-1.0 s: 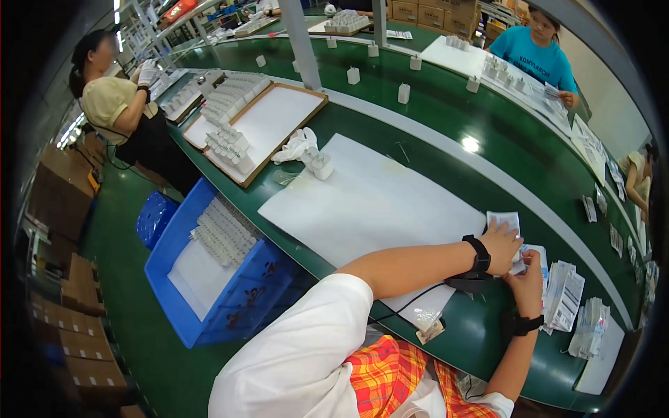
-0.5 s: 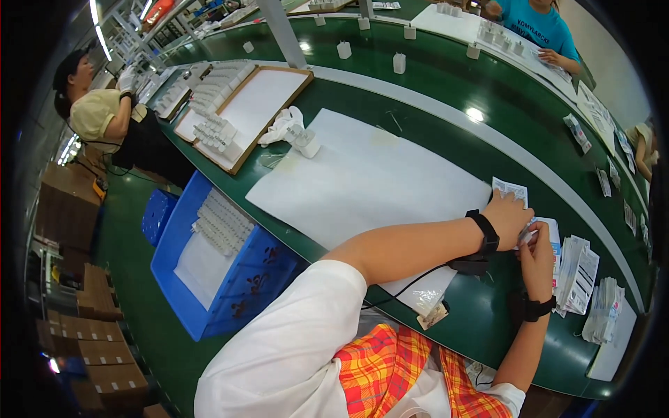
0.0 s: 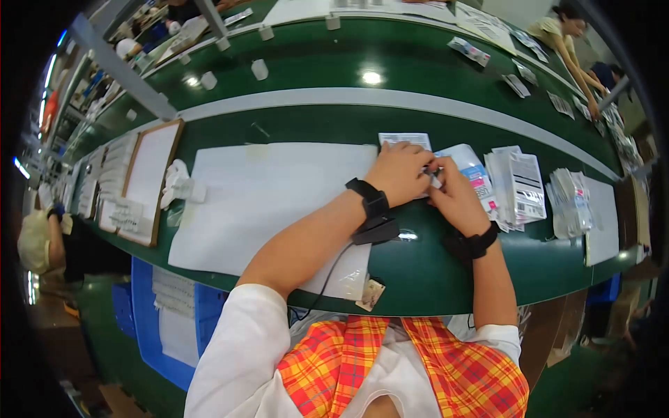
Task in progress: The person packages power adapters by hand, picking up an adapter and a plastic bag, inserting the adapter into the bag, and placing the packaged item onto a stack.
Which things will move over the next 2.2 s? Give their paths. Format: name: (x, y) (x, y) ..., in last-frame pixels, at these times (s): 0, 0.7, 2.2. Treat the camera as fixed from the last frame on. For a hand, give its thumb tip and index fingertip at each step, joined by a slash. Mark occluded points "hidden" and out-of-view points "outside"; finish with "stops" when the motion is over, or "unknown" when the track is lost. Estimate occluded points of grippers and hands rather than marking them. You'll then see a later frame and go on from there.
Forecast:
printed plastic packaging bags: (410, 159) (407, 166) (441, 155)
left hand: (424, 177)/(427, 165) (412, 160)/(413, 143) (440, 176)/(435, 155)
right hand: (431, 188)/(432, 168) (421, 197)/(420, 169) (439, 170)/(436, 153)

